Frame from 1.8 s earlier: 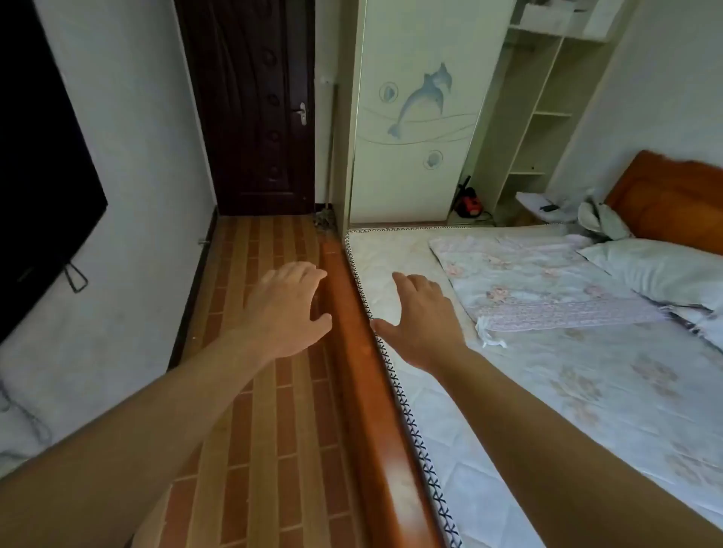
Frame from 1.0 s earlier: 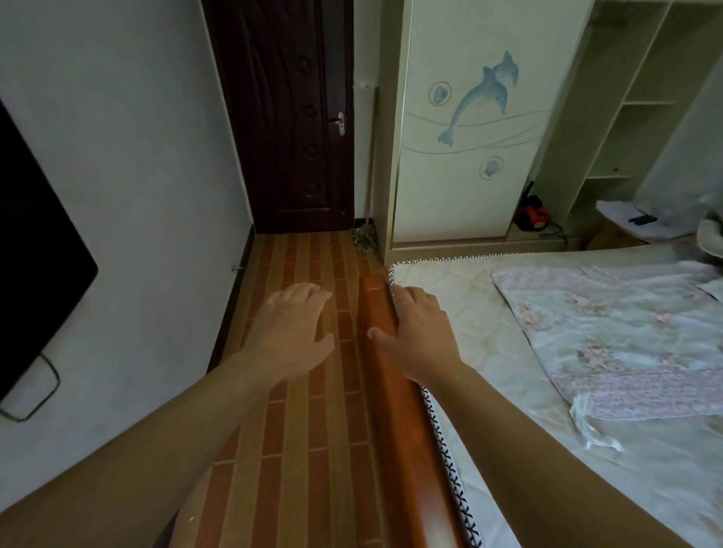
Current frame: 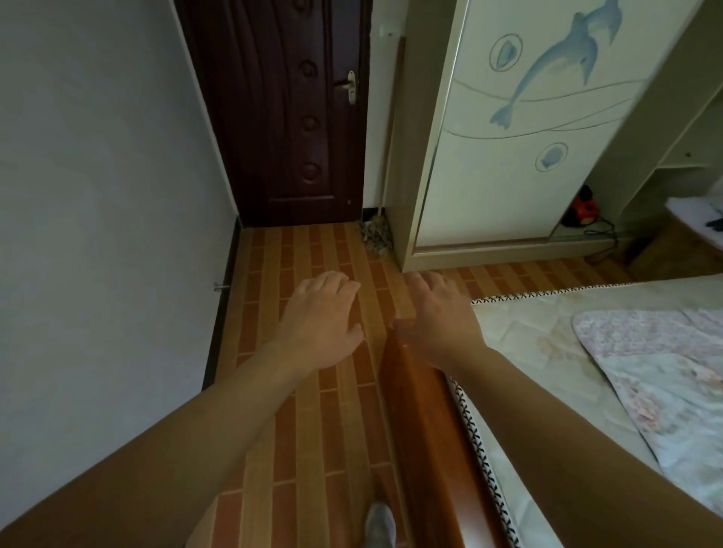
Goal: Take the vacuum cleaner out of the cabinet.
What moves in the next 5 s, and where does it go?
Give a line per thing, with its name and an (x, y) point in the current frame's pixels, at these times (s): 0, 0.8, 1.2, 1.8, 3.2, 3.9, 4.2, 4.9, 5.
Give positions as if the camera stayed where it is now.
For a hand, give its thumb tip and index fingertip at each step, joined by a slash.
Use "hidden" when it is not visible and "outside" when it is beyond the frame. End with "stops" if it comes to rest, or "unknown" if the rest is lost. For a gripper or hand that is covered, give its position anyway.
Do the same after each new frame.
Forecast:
left hand: (361, 322)/(358, 277) (335, 196)/(333, 174) (356, 169)/(361, 153) (410, 147)/(419, 136) (552, 150)/(568, 143) (605, 147)/(618, 143) (630, 154)/(640, 151) (655, 151)/(655, 147) (659, 150)/(660, 145)
right hand: (391, 316)/(409, 266) (355, 194)/(367, 175) (372, 177)/(391, 161) (422, 155)/(442, 147) (566, 152)/(590, 149) (621, 150)/(644, 149) (651, 159)/(670, 156) (681, 150)/(687, 148) (687, 147)/(691, 146)

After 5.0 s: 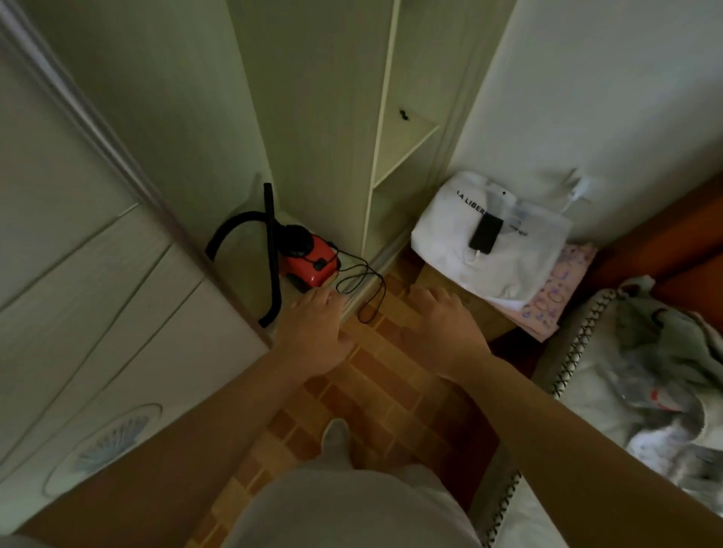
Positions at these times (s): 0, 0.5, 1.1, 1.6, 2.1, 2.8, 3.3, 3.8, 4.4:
left hand: (349, 331)/(346, 291) (381, 272)/(363, 251) (355, 255)/(333, 241) (366, 272)/(352, 258) (378, 313)/(364, 305) (370, 317)/(356, 309) (357, 306)/(340, 299) (353, 289)/(335, 281) (336, 268)/(320, 259)
right hand: (405, 327)/(411, 297) (430, 239)/(427, 236) (402, 220)/(399, 215) (380, 269)/(375, 257) (386, 306)/(383, 298) (376, 276)/(379, 274) (363, 257)/(363, 262) (347, 243)/(352, 247) (338, 243)/(337, 241)

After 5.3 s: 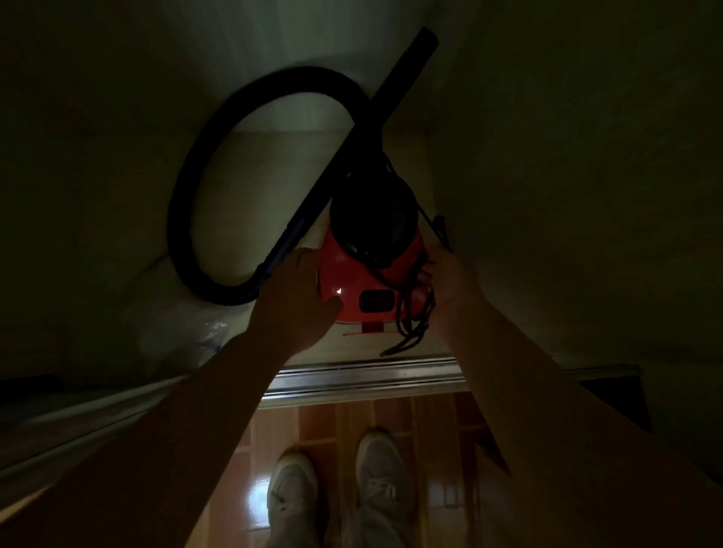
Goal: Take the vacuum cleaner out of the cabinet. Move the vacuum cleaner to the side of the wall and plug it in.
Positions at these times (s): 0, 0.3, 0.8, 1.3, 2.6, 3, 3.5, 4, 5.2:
red and black vacuum cleaner with hose and cord: (374, 254) (371, 248) (371, 251) (369, 252) outside hidden hidden hidden hidden
left hand: (339, 297)/(321, 258) (330, 275)/(308, 229) (315, 252)/(299, 209) (304, 235)/(297, 213) unknown
right hand: (421, 251)/(412, 255) (350, 218)/(393, 213) (365, 231)/(391, 220) (358, 212)/(372, 210) unknown

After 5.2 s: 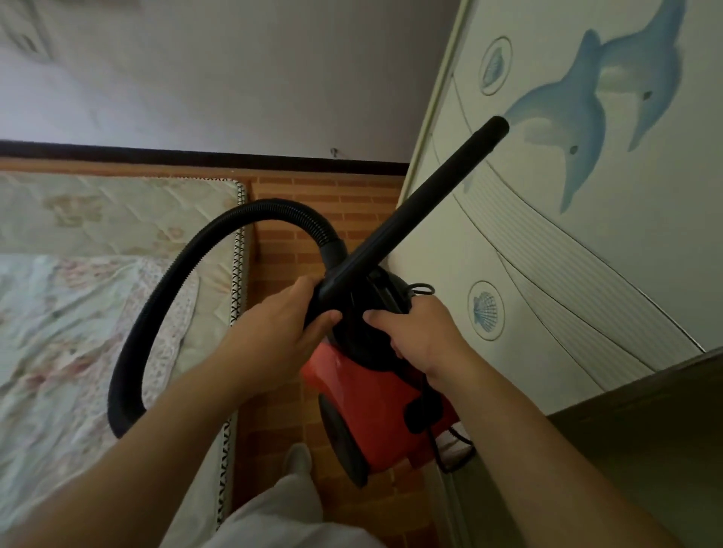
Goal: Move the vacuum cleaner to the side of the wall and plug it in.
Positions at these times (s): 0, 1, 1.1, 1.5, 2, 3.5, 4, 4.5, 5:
red and black vacuum cleaner with hose and cord: (373, 367) (320, 182) (321, 172) (319, 121) (311, 83) (259, 43) (236, 31) (182, 31) (124, 29)
left hand: (337, 313)/(328, 284) (305, 149)/(301, 130) (306, 142)/(301, 124) (299, 96)/(293, 81) (293, 60)/(287, 51) (243, 28)/(231, 18) (222, 22)/(208, 14) (166, 20)/(151, 14) (102, 16)/(89, 10)
right hand: (367, 311)/(374, 311) (316, 157)/(320, 161) (315, 150)/(318, 153) (309, 102)/(313, 106) (303, 66)/(305, 70) (249, 41)/(252, 44) (223, 32)/(224, 32) (170, 33)/(170, 32) (112, 31)/(114, 33)

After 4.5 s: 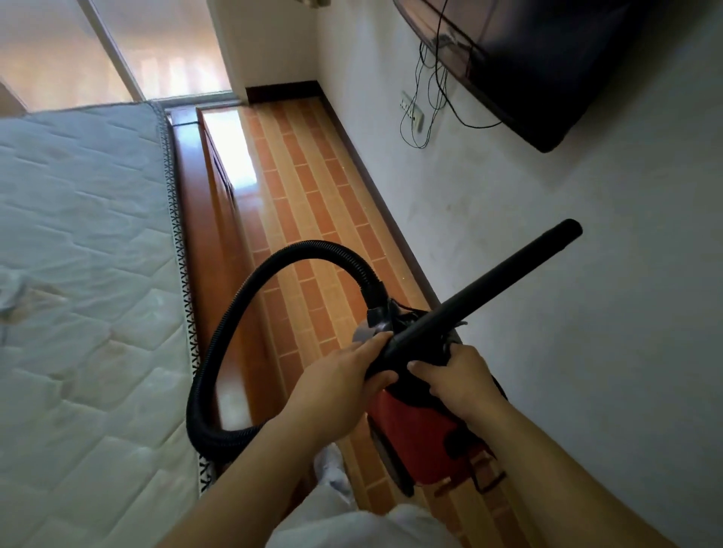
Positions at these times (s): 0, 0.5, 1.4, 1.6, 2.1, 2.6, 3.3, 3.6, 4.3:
red and black vacuum cleaner with hose and cord: (418, 401) (384, 257) (334, 160) (341, 160) (339, 166) (331, 194) (328, 235) (332, 242) (339, 278)
left hand: (394, 368)/(392, 322) (363, 224)/(367, 199) (316, 138)/(328, 130) (325, 135)/(337, 130) (325, 144)/(336, 145) (324, 174)/(334, 176) (318, 214)/(326, 215) (329, 223)/(340, 225) (352, 262)/(360, 266)
right hand: (410, 359)/(420, 352) (380, 238)/(387, 238) (341, 164)/(347, 162) (345, 164)/(350, 167) (339, 170)/(344, 172) (331, 197)/(336, 204) (325, 239)/(328, 244) (330, 245)/(334, 254) (344, 276)/(339, 291)

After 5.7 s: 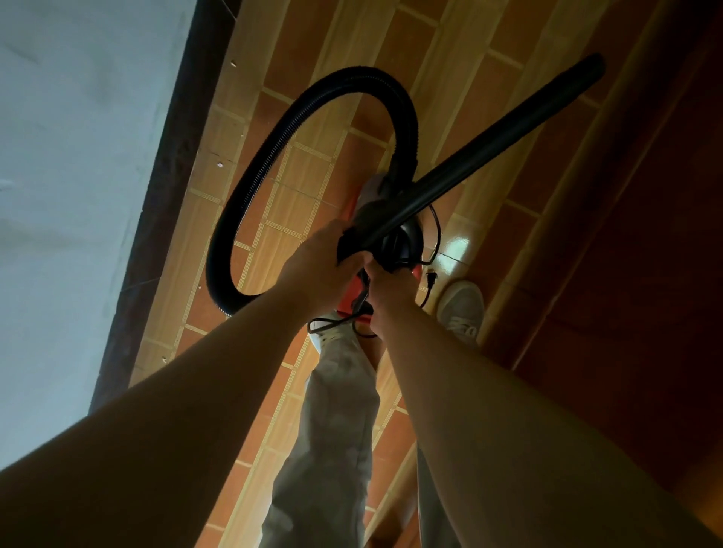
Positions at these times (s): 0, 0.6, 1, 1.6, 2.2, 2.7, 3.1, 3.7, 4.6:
red and black vacuum cleaner with hose and cord: (382, 249) (387, 256) (396, 258) (402, 261) (414, 255) (427, 254) (426, 249) (401, 239) (390, 245)
left hand: (366, 251)/(356, 228) (365, 259)/(357, 237) (389, 261)/(379, 243) (386, 282)/(377, 263) (419, 247)/(392, 222) (440, 244)/(410, 233) (420, 244)/(408, 228) (399, 234)/(389, 212) (400, 249)/(393, 229)
right hand: (365, 254)/(376, 262) (469, 310)/(458, 316) (447, 310)/(452, 308) (445, 345)/(455, 359) (470, 313)/(465, 310) unknown

